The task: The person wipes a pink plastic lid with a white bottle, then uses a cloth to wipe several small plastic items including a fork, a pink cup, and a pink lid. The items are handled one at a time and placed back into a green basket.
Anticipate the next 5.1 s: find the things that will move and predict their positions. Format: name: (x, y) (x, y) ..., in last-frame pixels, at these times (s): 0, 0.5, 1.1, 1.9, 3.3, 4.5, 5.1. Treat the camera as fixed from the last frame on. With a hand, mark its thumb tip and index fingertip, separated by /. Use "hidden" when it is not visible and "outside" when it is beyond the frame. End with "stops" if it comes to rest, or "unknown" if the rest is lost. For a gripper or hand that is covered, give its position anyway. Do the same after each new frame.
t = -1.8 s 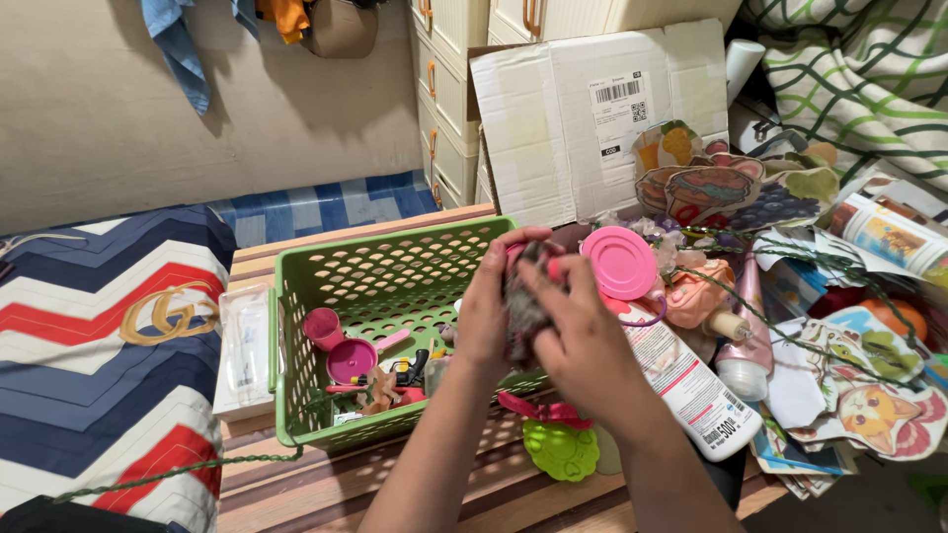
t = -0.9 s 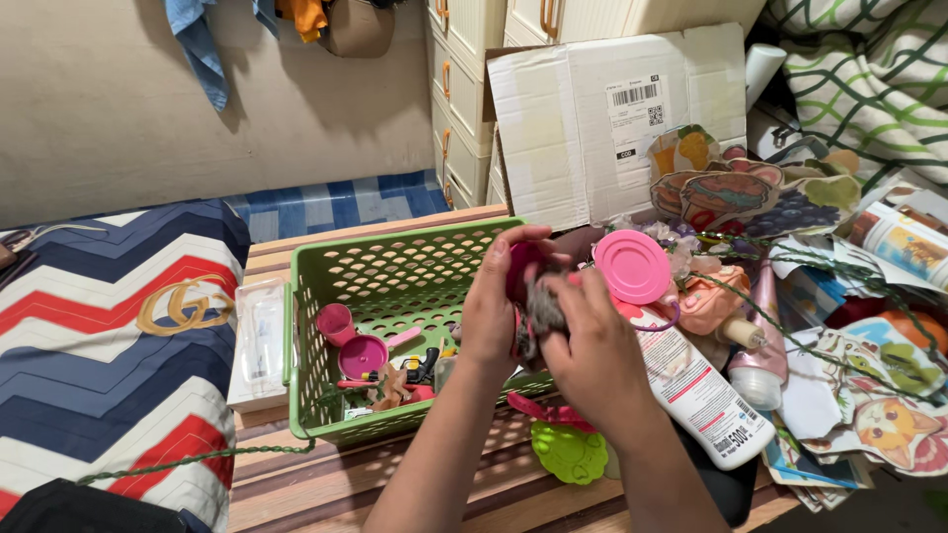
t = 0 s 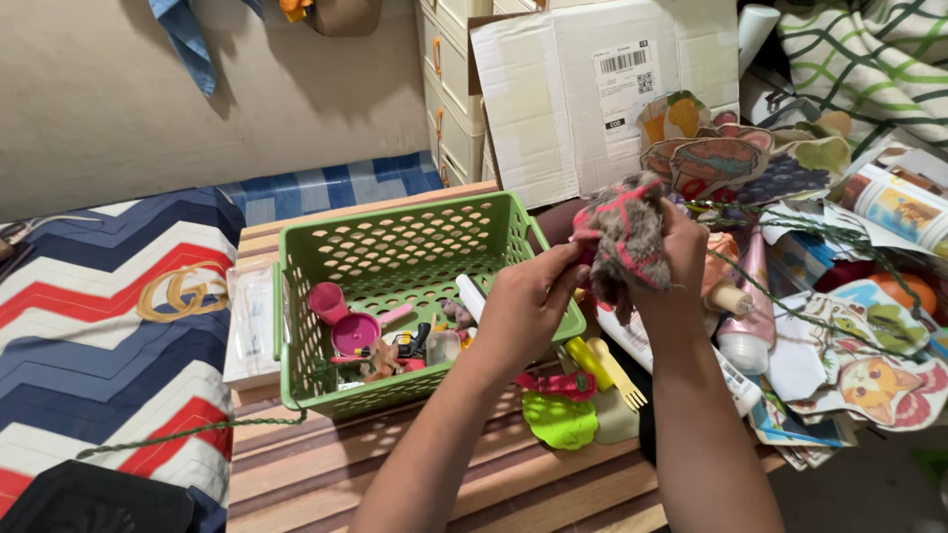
gray cloth with pink stripes: (625, 237) (693, 253) (595, 252) (602, 260) (573, 239) (565, 231) (549, 222)
small magenta toy dish: (585, 249) (598, 308) (611, 364) stops
round magenta toy lid: (355, 335) (355, 335) (408, 330) (500, 321) (454, 312) stops
light pink toy frying pan: (375, 324) (375, 324) (418, 305) (500, 267) hidden hidden (544, 196)
left hand: (581, 268)/(581, 249) (622, 411)/(623, 399) (430, 294)/(430, 285) (488, 262)/(483, 250) (569, 278)/(572, 226) (561, 261)/(556, 213) (540, 271)/(556, 238)
right hand: (646, 197)/(629, 191) (711, 208)/(683, 214) (622, 217)/(588, 217) (641, 226)/(603, 217) (563, 243)/(585, 223) (560, 255)/(557, 224) (542, 214)/(547, 199)

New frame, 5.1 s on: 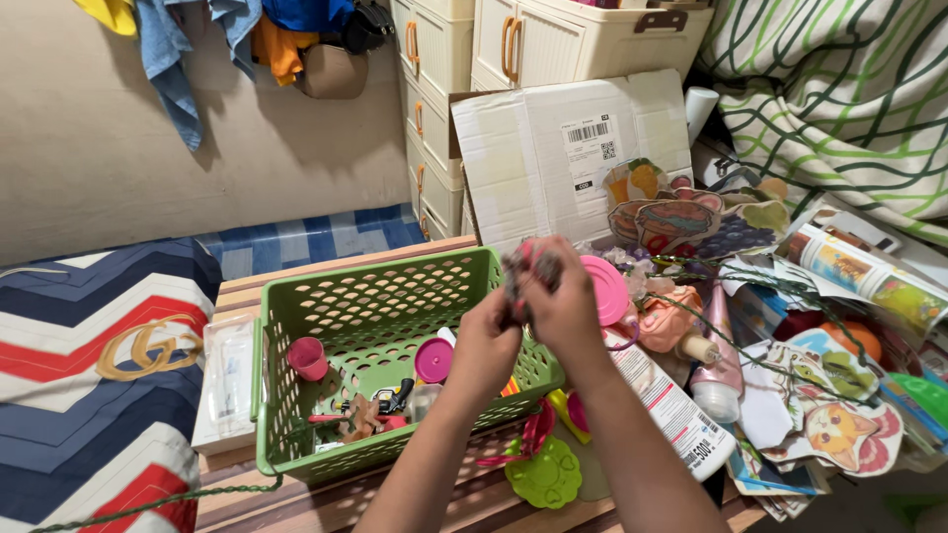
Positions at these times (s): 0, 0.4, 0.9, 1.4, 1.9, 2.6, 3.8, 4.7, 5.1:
gray cloth with pink stripes: (527, 278) (566, 292) (499, 312) (503, 314) (676, 307) (602, 319) (515, 324) (528, 333) (648, 271)
round magenta toy lid: (436, 360) (436, 360) (436, 360) (436, 360) (436, 360) hidden hidden (525, 297) (527, 321)
light pink toy frying pan: (523, 255) (532, 284) (484, 265) (482, 276) (621, 393) (615, 430) stops
left hand: (519, 323)/(533, 292) (529, 319)/(537, 273) (470, 279)/(491, 249) (475, 288)/(485, 258) (595, 387)/(612, 360) (477, 331)/(462, 323) (478, 277)/(530, 264) (492, 279)/(551, 273) (491, 281)/(545, 271)
right hand: (521, 271)/(526, 257) (584, 274)/(564, 261) (495, 336)/(493, 282) (499, 345)/(496, 281) (682, 306)/(679, 270) (600, 302)/(594, 281) (525, 358)/(504, 304) (539, 367)/(527, 331) (628, 280)/(643, 251)

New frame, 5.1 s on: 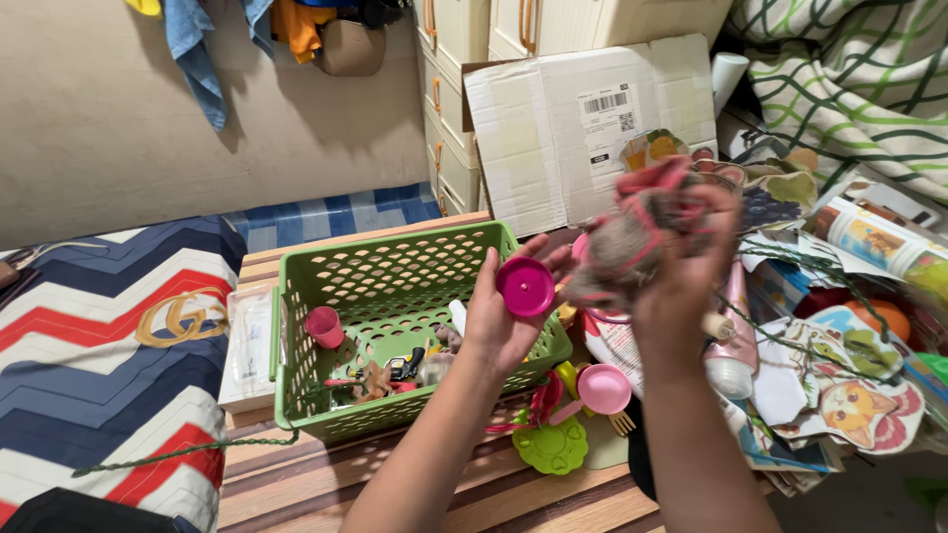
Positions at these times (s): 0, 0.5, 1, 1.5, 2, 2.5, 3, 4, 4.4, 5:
gray cloth with pink stripes: (640, 232) (572, 267) (560, 259) (531, 243) (514, 255) (573, 244) (504, 276) (510, 293) (514, 292) (554, 292)
round magenta toy lid: (524, 287) (548, 258) (535, 264) (496, 236) (487, 222) (522, 246) (492, 237) (495, 266) (499, 254) (510, 260)
left hand: (490, 249)/(544, 239) (538, 260)/(557, 227) (517, 254)/(532, 230) (507, 251)/(505, 219) (475, 242)/(487, 230) (490, 242)/(506, 234) (447, 235)/(500, 228) (478, 243)/(518, 254) (479, 236)/(521, 266) (481, 245)/(526, 253)
right hand: (621, 243)/(635, 213) (560, 272)/(576, 238) (558, 272)/(563, 238) (530, 255)/(531, 216) (501, 262)/(497, 229) (580, 222)/(552, 220) (510, 296)/(491, 263) (529, 300)/(503, 255) (523, 299)/(516, 260) (553, 291)/(542, 254)

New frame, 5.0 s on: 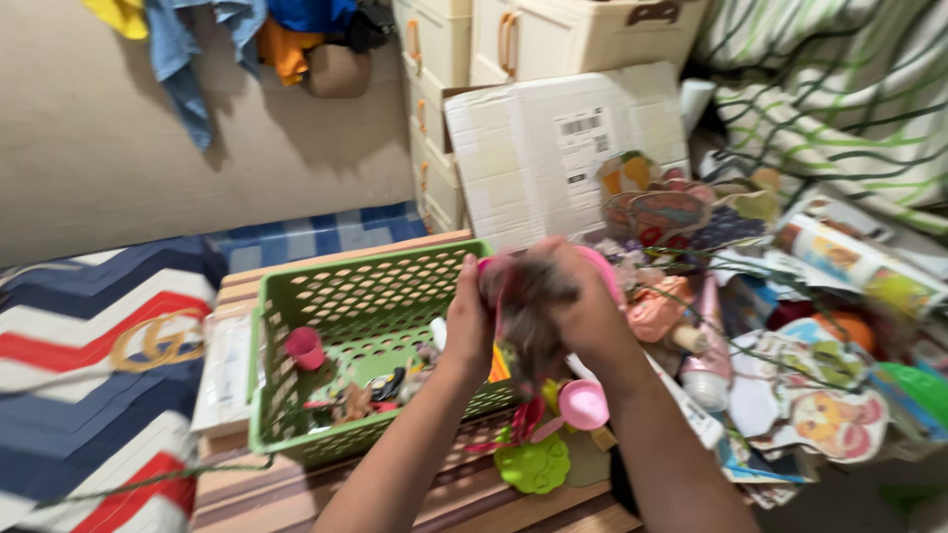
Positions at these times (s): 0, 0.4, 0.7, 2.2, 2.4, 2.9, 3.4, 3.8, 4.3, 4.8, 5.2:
gray cloth with pink stripes: (533, 308) (549, 293) (599, 282) (548, 279) (528, 292) (606, 264) (633, 267) (570, 292) (531, 324) (526, 330) (517, 333)
round magenta toy lid: (489, 277) (541, 309) (575, 331) (583, 412) stops
small pink plastic cup: (305, 348) (305, 348) (305, 348) (455, 288) (473, 294) (529, 314) (514, 307) (515, 294) (522, 304) (515, 299) (510, 308)
left hand: (464, 262)/(509, 271) (537, 312)/(546, 296) (560, 362)/(563, 343) (445, 305)/(449, 282) (509, 286)/(495, 247) (539, 340)/(518, 268) (531, 333)/(516, 274) (516, 322)/(514, 272) (518, 317)/(536, 264) (504, 249)/(499, 274) (508, 259)/(496, 279)
right hand: (533, 307)/(521, 271) (540, 301)/(550, 280) (617, 259)/(615, 248) (575, 284)/(545, 262) (526, 301)/(532, 268) (616, 229)/(600, 218) (664, 262)/(662, 223) (561, 315)/(566, 277) (519, 326)/(510, 303) (520, 337)/(526, 320) (528, 326)/(527, 320)

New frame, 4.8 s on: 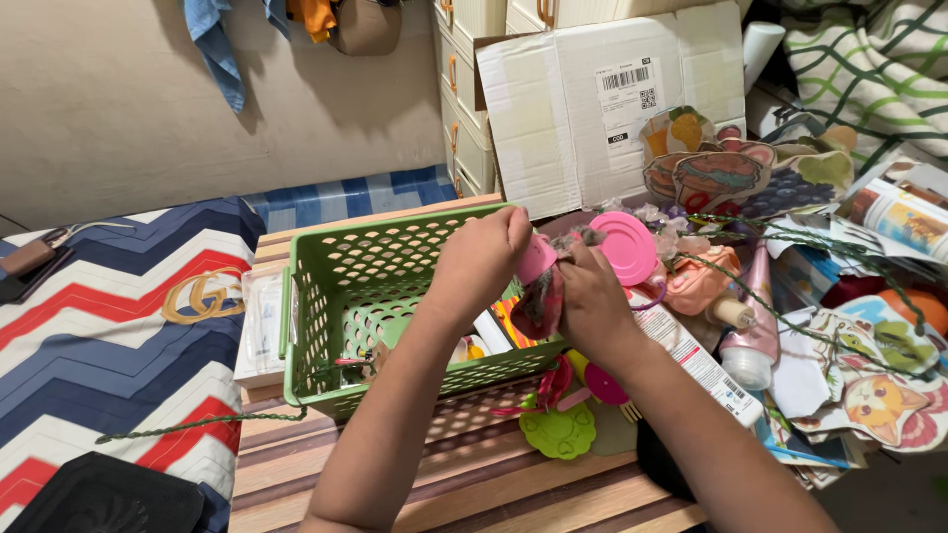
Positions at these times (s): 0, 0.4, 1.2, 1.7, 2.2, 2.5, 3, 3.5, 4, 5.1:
gray cloth with pink stripes: (545, 293) (536, 296) (562, 287) (565, 295) (531, 303) (548, 298) (538, 306) (530, 292) (545, 301) (579, 300)
small pink plastic cup: (533, 259) (529, 269) (550, 261) (550, 263) (527, 277) (533, 266) (524, 271) (523, 259) (530, 258) (547, 283)
left hand: (523, 207)/(518, 234) (528, 218)/(515, 240) (550, 222)/(547, 228) (542, 224)/(535, 236) (529, 253)/(521, 256) (518, 239)/(517, 242) (516, 241)/(513, 243) (514, 234)/(512, 237) (512, 240)/(514, 236) (545, 256)/(545, 273)
right hand: (539, 301)/(546, 283) (548, 290)/(547, 283) (544, 305)/(550, 279) (554, 308)/(553, 286) (543, 315)/(545, 312) (523, 307)/(529, 279) (524, 315)/(518, 301) (513, 308)/(515, 282) (522, 305)/(524, 278) (566, 292)/(551, 286)

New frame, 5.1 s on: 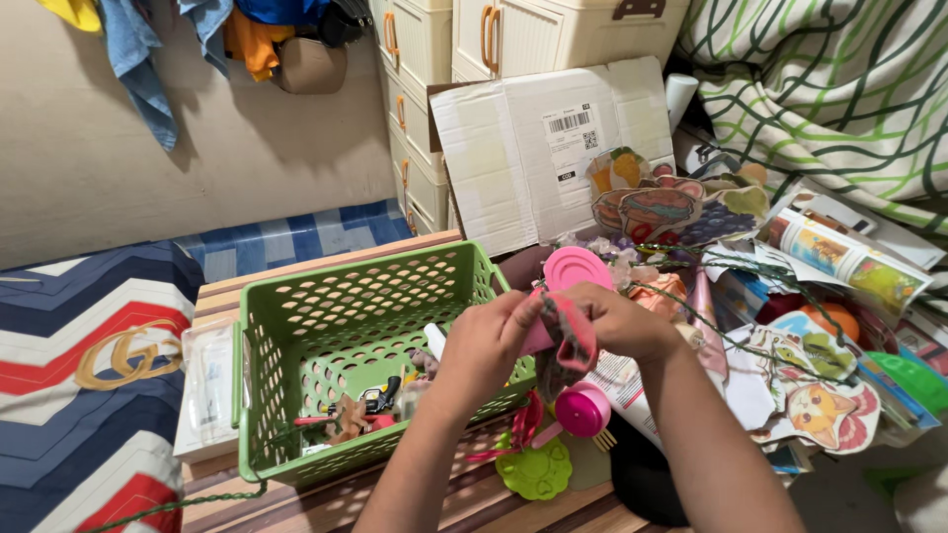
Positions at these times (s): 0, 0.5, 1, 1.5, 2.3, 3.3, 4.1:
gray cloth with pink stripes: (564, 343) (528, 285) (531, 268) (545, 280) (525, 281) (531, 320) (516, 337)
small pink plastic cup: (533, 329) (523, 318) (514, 307) (504, 297) hidden hidden (501, 303)
left hand: (531, 303)/(529, 317) (508, 283)/(508, 263) (482, 281)/(506, 277) (480, 276)/(527, 291) (489, 276)/(521, 287) (495, 325)/(501, 271) (479, 324)/(501, 276)
right hand: (551, 337)/(535, 330) (502, 293)/(500, 276) (513, 271)/(517, 252) (520, 261)/(519, 247) (512, 288)/(521, 257) (519, 352)/(503, 306) (528, 350)/(507, 304)

